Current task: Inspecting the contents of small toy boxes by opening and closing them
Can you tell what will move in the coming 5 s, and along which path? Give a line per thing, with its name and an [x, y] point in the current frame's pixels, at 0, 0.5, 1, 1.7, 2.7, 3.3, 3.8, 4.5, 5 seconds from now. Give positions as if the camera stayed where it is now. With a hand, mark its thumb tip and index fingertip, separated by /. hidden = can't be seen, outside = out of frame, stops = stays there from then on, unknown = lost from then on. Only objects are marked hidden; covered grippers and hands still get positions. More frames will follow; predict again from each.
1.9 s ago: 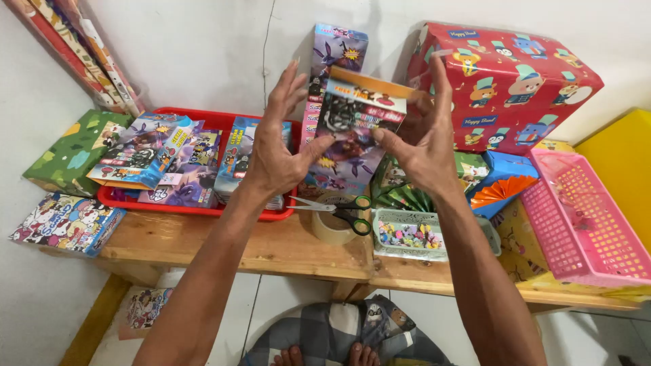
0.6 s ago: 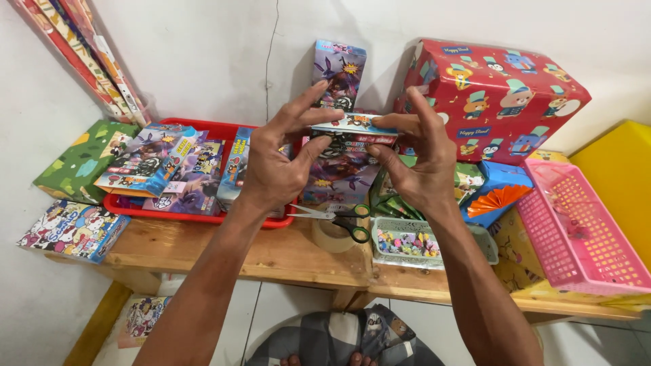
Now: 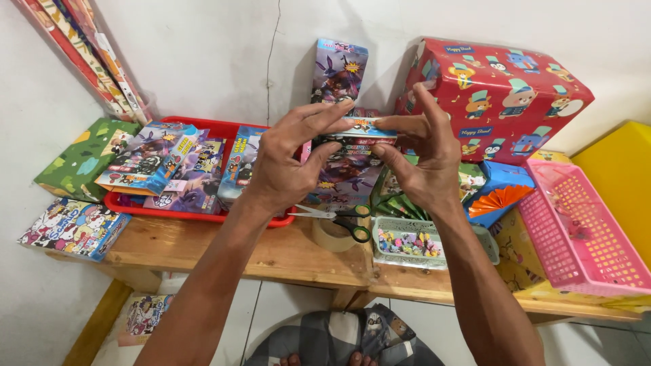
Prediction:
purple and blue Free Fire toy box: [348, 158] [349, 153] [352, 152] [349, 142] [352, 152] [348, 146] [341, 154] stops
left hand: [340, 143]/[345, 103] [352, 145]/[368, 112] [351, 144]/[361, 115] [322, 136]/[362, 122] [355, 148]/[346, 99] [359, 143]/[347, 76] [357, 164]/[360, 105] [362, 147]/[360, 114] [346, 137]/[351, 106]
right hand: [375, 147]/[417, 86] [371, 150]/[410, 95] [374, 146]/[417, 89] [392, 139]/[407, 100] [382, 145]/[412, 104] [378, 147]/[397, 117] [371, 153]/[393, 117] [379, 144]/[430, 88] [395, 144]/[409, 103]

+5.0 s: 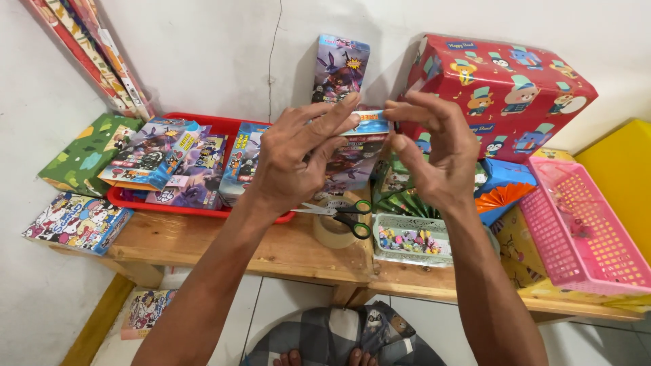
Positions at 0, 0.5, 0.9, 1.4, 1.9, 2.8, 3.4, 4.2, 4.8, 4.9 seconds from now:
left hand: [346, 132]/[351, 101] [343, 137]/[352, 110] [351, 148]/[361, 111] [357, 156]/[368, 115] [356, 152]/[371, 118] [358, 153]/[371, 117] [358, 152]/[371, 120] [356, 148]/[366, 117] [340, 133]/[340, 94] [338, 129]/[341, 92]
right hand: [395, 138]/[409, 98] [410, 133]/[408, 144] [403, 140]/[403, 154] [398, 145]/[406, 164] [395, 145]/[405, 163] [392, 147]/[401, 161] [391, 149]/[400, 162] [393, 142]/[399, 154] [415, 137]/[412, 118] [404, 144]/[400, 119]

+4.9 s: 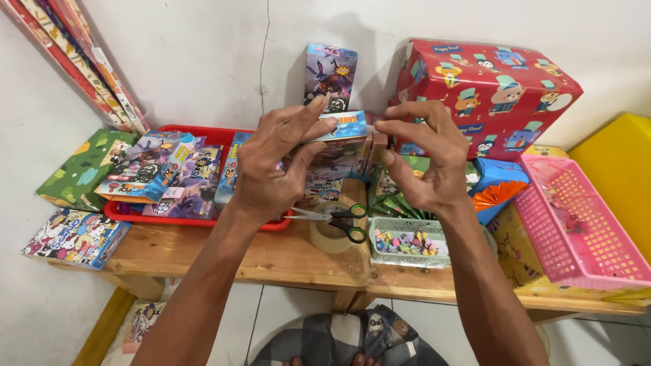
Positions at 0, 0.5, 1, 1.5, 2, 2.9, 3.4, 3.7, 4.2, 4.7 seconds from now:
purple and blue Free Fire toy box: [328, 147] [326, 156] [330, 178] [329, 175] [328, 165] [381, 196] [343, 163] [335, 161] [342, 174] [340, 172]
left hand: [321, 138]/[319, 102] [323, 139]/[323, 110] [330, 145]/[334, 117] [327, 143]/[327, 114] [313, 130]/[302, 97] [341, 177]/[329, 99] [339, 165]/[334, 110] [338, 162]/[344, 109] [337, 173]/[366, 133] [330, 168]/[366, 134]
right hand: [385, 149]/[381, 125] [370, 152]/[366, 127] [362, 155]/[368, 137] [362, 153]/[367, 136] [355, 138]/[362, 114] [385, 155]/[338, 112] [402, 114]/[387, 97] [386, 152]/[399, 93] [382, 127]/[382, 120] [384, 133]/[383, 134]

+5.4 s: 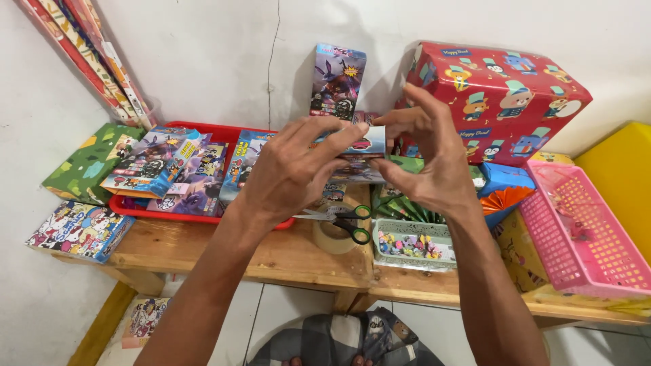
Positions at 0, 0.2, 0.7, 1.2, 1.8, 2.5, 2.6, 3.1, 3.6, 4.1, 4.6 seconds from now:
left hand: [342, 158]/[361, 128] [342, 154]/[364, 132] [332, 144]/[368, 136] [345, 158]/[361, 135] [340, 150]/[366, 146] [352, 154]/[370, 154] stops
right hand: [373, 161]/[406, 86] [373, 165]/[421, 78] [381, 161]/[409, 82] [365, 165]/[393, 108] [401, 142]/[401, 149] [388, 157]/[396, 169] [389, 157]/[397, 170] [381, 161]/[396, 172] [393, 172]/[392, 173] [383, 167]/[396, 173] [381, 167]/[394, 173]

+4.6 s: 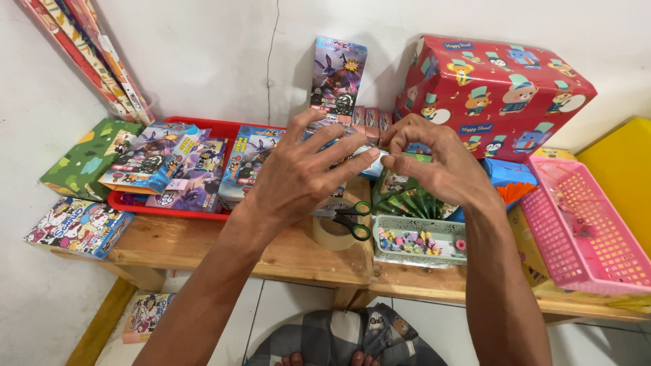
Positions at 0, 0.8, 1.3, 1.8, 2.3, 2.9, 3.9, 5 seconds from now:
purple and blue Free Fire toy box: [345, 159] [342, 153] [331, 139] [323, 129] [325, 129] [328, 128] [350, 124] [356, 81]
left hand: [356, 151]/[372, 151] [338, 149]/[369, 147] [333, 135]/[357, 122] [327, 126]/[348, 111] [327, 128]/[347, 109] [333, 131]/[347, 108] [334, 133]/[325, 96] [326, 140]/[307, 104]
right hand: [382, 162]/[395, 168] [384, 156]/[390, 162] [397, 143]/[391, 124] [382, 147]/[379, 113] [359, 131]/[365, 107] [364, 129]/[368, 107] [363, 142]/[382, 91] [374, 125]/[405, 65]

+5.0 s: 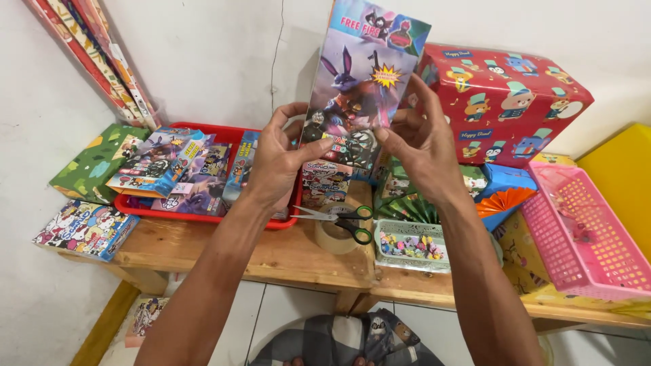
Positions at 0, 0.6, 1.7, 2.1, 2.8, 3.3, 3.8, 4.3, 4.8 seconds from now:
purple and blue Free Fire toy box: [361, 89] [364, 130] [369, 125] [360, 138] [357, 140] [357, 142] [358, 139] [349, 114] [353, 103]
left hand: [332, 145]/[313, 110] [335, 152]/[325, 120] [315, 126]/[314, 126] [339, 155]/[329, 112] [331, 149]/[327, 114] [334, 159]/[321, 109] [334, 147]/[330, 122] [342, 141]/[318, 121] [354, 143]/[348, 114]
right hand: [378, 131]/[408, 74] [373, 155]/[373, 125] [382, 149]/[384, 125] [377, 159]/[376, 133] [376, 158]/[374, 132] [383, 150]/[379, 120] [378, 157]/[378, 127] [358, 138]/[387, 97] [348, 155]/[360, 119]

